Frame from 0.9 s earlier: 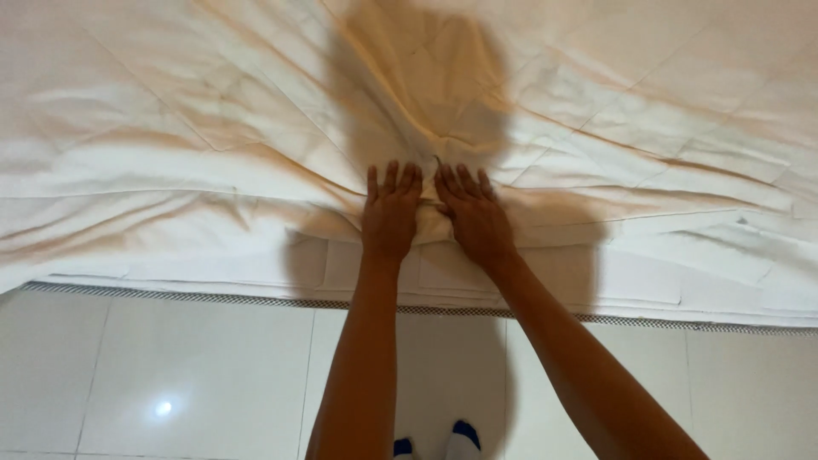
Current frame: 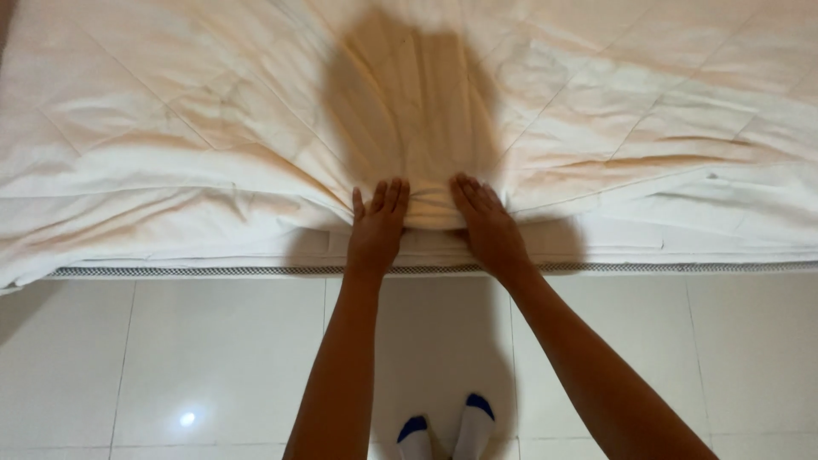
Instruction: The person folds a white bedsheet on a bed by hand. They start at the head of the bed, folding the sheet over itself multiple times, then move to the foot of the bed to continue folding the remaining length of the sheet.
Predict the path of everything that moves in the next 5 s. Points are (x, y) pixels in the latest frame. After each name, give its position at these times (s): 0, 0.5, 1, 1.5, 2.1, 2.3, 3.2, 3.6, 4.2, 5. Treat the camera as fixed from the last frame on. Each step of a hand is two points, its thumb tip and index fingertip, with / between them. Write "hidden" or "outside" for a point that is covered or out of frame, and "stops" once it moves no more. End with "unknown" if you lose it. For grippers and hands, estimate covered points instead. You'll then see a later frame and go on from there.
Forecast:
white bedsheet: (422, 112) (411, 75) (410, 79) (413, 82) (408, 78) (405, 87) (402, 168) (394, 190) (317, 191) (242, 185)
left hand: (407, 223)/(404, 181) (393, 147)/(388, 122) (394, 113)/(387, 76) (396, 129)/(405, 96) (401, 158)/(406, 115) (394, 179)/(399, 137) (403, 276)/(403, 237) (390, 312)/(390, 273) (325, 327)/(309, 284) (137, 289)/(116, 244)
right hand: (448, 231)/(452, 181) (443, 143)/(435, 111) (428, 113)/(427, 79) (429, 122)/(428, 94) (419, 170)/(424, 116) (414, 184)/(415, 137) (416, 282)/(415, 239) (407, 315)/(401, 271) (324, 344)/(334, 285) (159, 294)/(161, 235)

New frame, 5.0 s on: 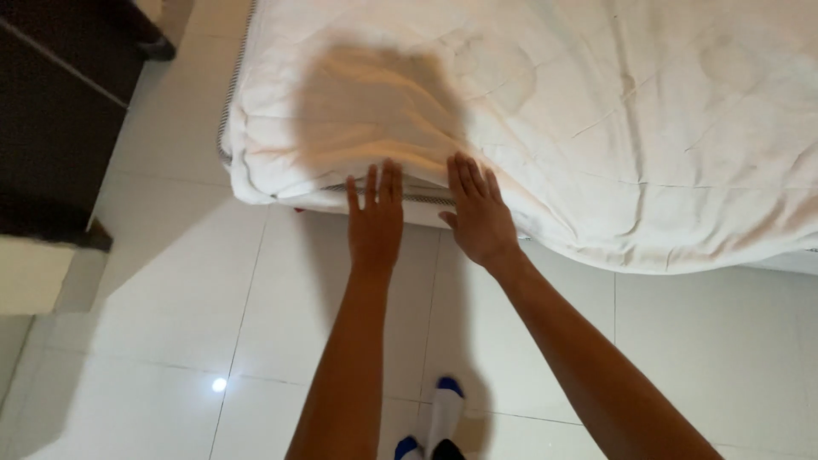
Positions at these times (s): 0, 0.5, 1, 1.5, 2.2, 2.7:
white bedsheet: (562, 121) (534, 85) (530, 42) (530, 62) (537, 91) (545, 110)
left hand: (389, 208)/(394, 165) (368, 160)/(378, 118) (412, 84)/(408, 46) (431, 139)/(423, 70) (396, 183)/(414, 156) (408, 227)/(428, 195)
right hand: (439, 214)/(453, 160) (463, 154)/(451, 115) (475, 87)/(488, 46) (455, 139)/(482, 84) (456, 196)/(457, 154) (468, 248)/(471, 207)

